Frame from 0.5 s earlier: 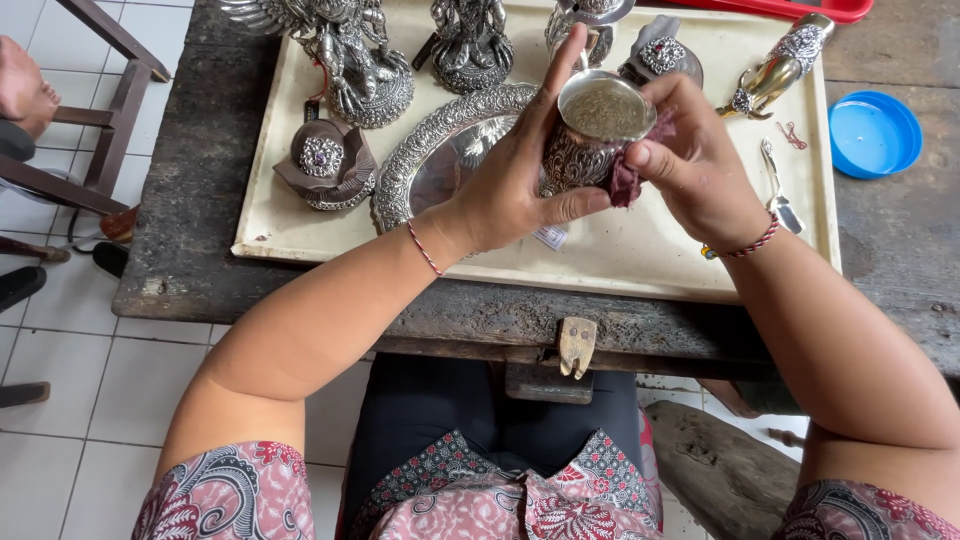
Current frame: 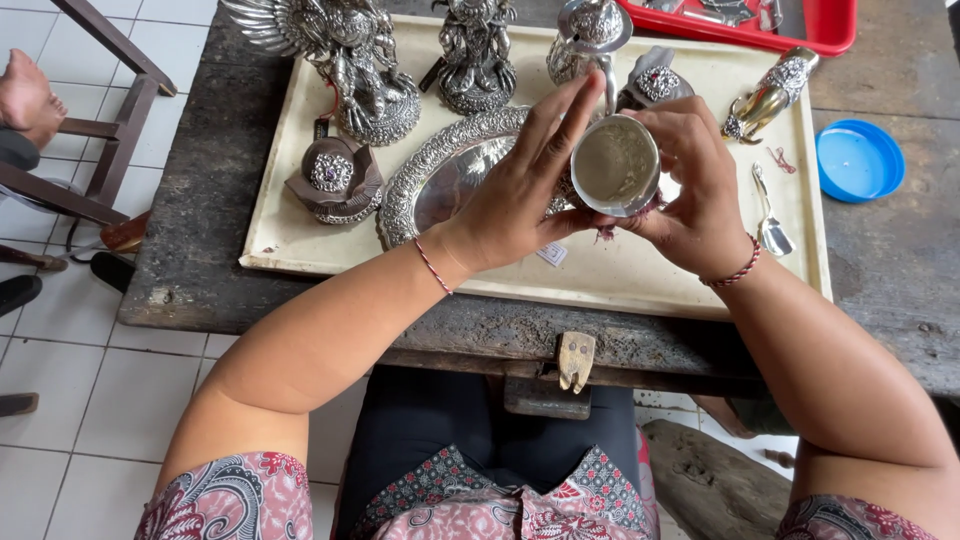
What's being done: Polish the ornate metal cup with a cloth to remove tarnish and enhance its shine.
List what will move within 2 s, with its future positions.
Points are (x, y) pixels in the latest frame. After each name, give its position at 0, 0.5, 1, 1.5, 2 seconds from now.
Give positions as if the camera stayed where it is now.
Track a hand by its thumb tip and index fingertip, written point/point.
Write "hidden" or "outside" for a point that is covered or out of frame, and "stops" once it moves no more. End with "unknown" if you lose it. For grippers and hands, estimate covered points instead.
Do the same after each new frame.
ornate silver cup: (614, 168) (605, 155) (599, 144) (581, 149) (585, 150)
maroon polishing cloth: (636, 214) (657, 165) (641, 165) (630, 166) (623, 180)
left hand: (619, 225)/(588, 89) (600, 207)/(595, 86) (583, 170)/(600, 93) stops
right hand: (616, 227)/(633, 119) (660, 130)/(643, 127) (655, 137)/(642, 128) (638, 135)/(644, 149) (621, 176)/(640, 140)

